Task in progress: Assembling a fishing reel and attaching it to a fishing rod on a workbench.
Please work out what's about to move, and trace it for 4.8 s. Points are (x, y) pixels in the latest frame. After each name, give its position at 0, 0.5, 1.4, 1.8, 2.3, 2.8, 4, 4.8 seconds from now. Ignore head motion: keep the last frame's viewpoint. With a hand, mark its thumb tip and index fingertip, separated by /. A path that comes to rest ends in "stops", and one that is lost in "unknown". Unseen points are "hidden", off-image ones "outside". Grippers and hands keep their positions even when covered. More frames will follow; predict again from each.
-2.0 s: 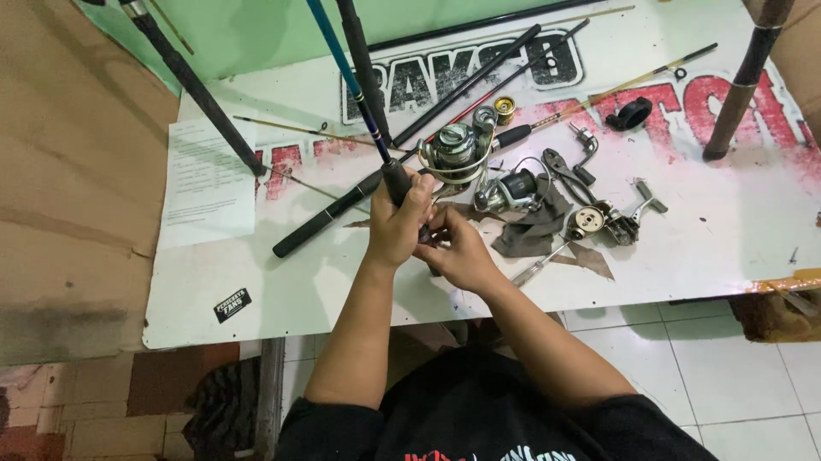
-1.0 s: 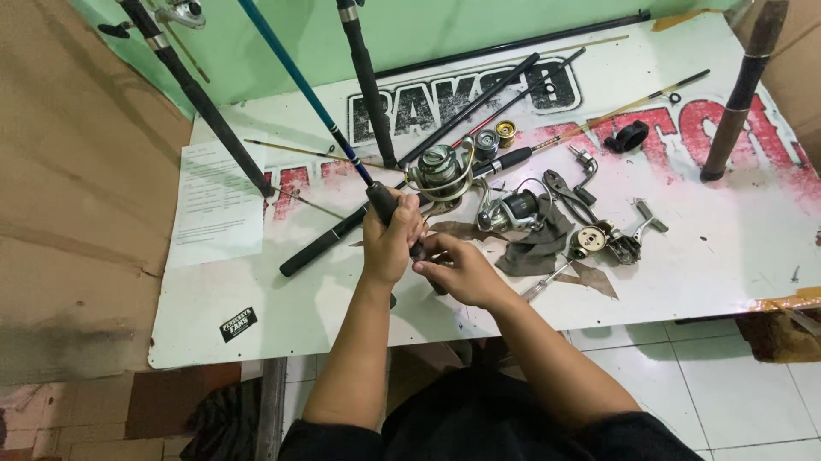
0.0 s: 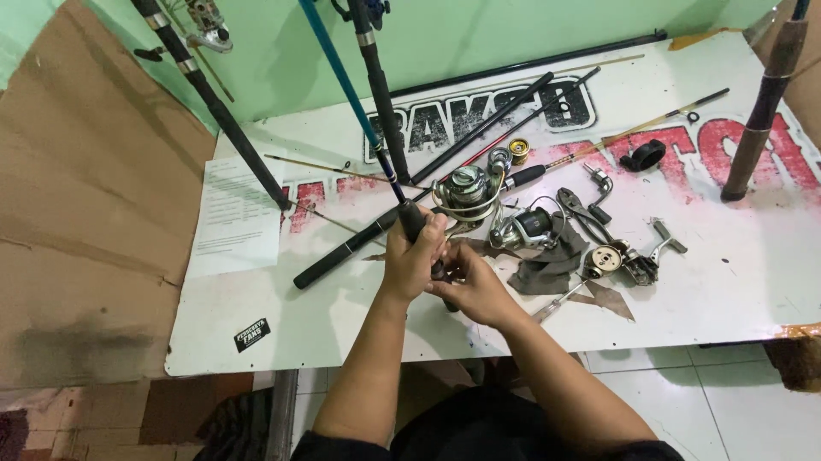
blue fishing rod with black grip: (402, 200) (395, 196) (384, 202) (387, 207) (385, 199) (404, 183) (365, 188) (398, 225)
silver spinning reel: (466, 193) (462, 191) (484, 225) (486, 232) (480, 225) (485, 216) (515, 223) (552, 243)
left hand: (439, 215)/(436, 233) (432, 213)/(430, 230) (427, 231)/(413, 245) (426, 235)/(413, 247) (424, 226)/(411, 239) (427, 201)/(430, 213) (380, 213)/(378, 206) (396, 262)/(383, 238)
right hand: (424, 290)/(440, 267) (434, 283)/(440, 265) (468, 264)/(487, 213) (466, 271)/(478, 222) (466, 268)/(468, 216) (468, 243)/(476, 213) (485, 255)/(498, 229) (556, 266)/(533, 239)

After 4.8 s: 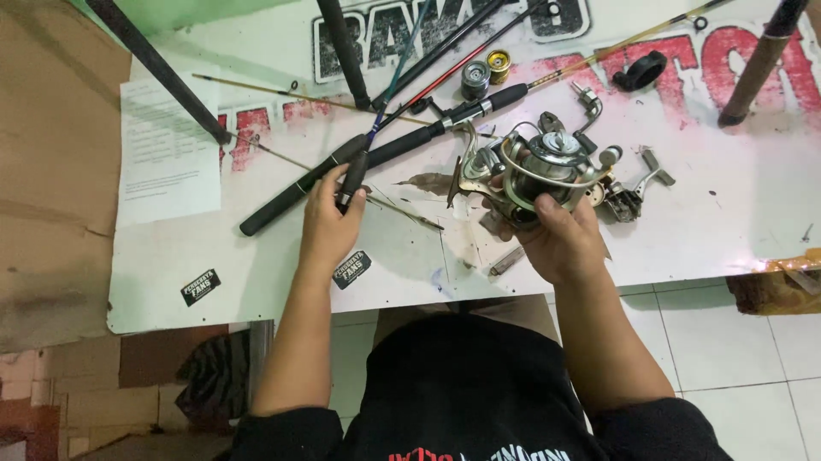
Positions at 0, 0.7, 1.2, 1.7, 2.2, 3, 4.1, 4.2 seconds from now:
blue fishing rod with black grip: (363, 151) (376, 158) (375, 166) stops
silver spinning reel: (544, 172) (524, 189) (498, 190) (460, 171) (439, 189) (426, 179) (434, 192) (435, 192)
left hand: (363, 196)/(346, 168) (370, 198)/(354, 172) (405, 194)/(421, 182) (437, 212)/(447, 167) (417, 187)/(443, 172) (408, 173)/(422, 159) (426, 174)/(430, 164) (426, 174)/(430, 164)
right hand: (547, 200)/(521, 167) (536, 216)/(510, 182) (540, 181)/(480, 184) (443, 197)/(460, 158) (434, 222)/(447, 181) (442, 197)/(430, 171) (438, 188)/(453, 183) (439, 189)/(453, 185)

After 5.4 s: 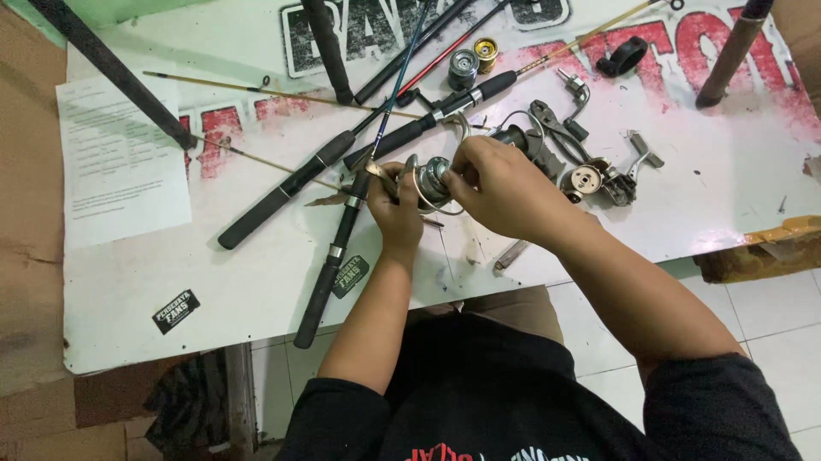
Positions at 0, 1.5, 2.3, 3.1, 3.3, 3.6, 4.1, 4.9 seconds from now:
silver spinning reel: (431, 183) (415, 176) (431, 189) (431, 190) (428, 194) (427, 206) stops
left hand: (408, 174)/(407, 176) (384, 165)/(390, 172) (412, 180)/(408, 181) (408, 174)/(414, 176) (404, 172)/(410, 170) (415, 170)/(423, 176) (400, 155)/(424, 175) (395, 151)/(421, 178)
right hand: (451, 176)/(462, 174) (514, 150)/(515, 111) (453, 189)/(456, 175) (451, 186)/(450, 175) (445, 191)/(445, 179) (444, 201)/(442, 204) (464, 195)/(450, 186) (449, 197)/(450, 201)

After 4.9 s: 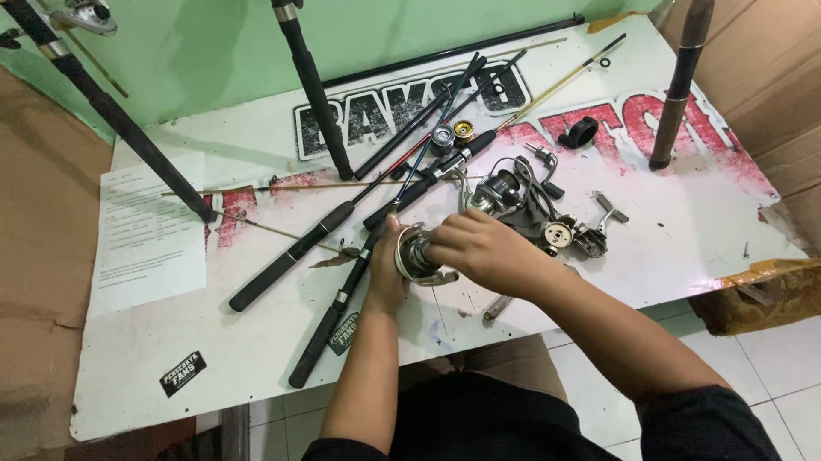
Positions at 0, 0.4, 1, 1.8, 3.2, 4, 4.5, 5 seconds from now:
left hand: (388, 215)/(413, 237) (373, 229)/(404, 235) (370, 230)/(403, 242) (379, 233)/(407, 241) stops
right hand: (434, 247)/(435, 252) (439, 246)/(441, 232) (438, 254)/(436, 242) (442, 245)/(450, 239) (447, 248)/(437, 239) (448, 249)/(442, 257) (448, 256)/(449, 246) (445, 249)/(448, 247)

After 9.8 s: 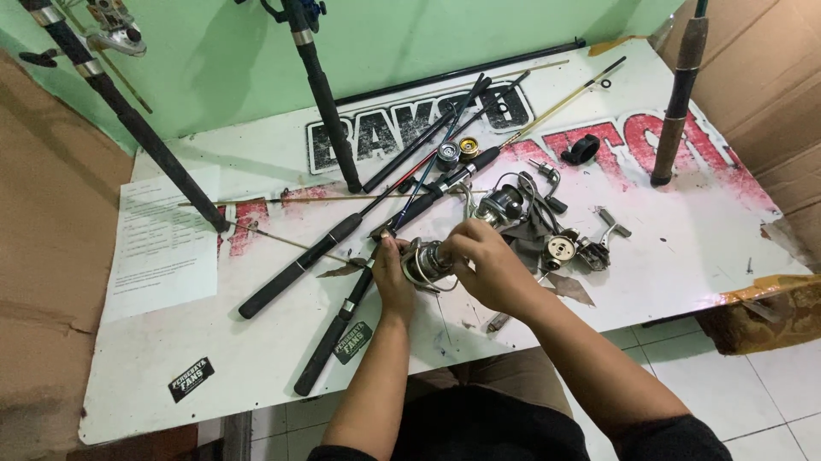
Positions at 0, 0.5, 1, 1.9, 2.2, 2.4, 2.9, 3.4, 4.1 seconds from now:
left hand: (384, 237)/(412, 253) (383, 238)/(410, 250) (383, 239)/(411, 253) (383, 241)/(413, 253) (384, 239)/(412, 252) (385, 239)/(413, 253) (395, 247)/(416, 252) (404, 249)/(412, 250) (404, 251)/(412, 251)
right hand: (455, 256)/(449, 258) (448, 258)/(453, 251) (450, 251)/(454, 247) (447, 257)/(455, 253) (455, 252)/(446, 259) (453, 253)/(447, 251) (458, 246)/(451, 244) (449, 239)/(462, 246) (444, 236)/(462, 248)

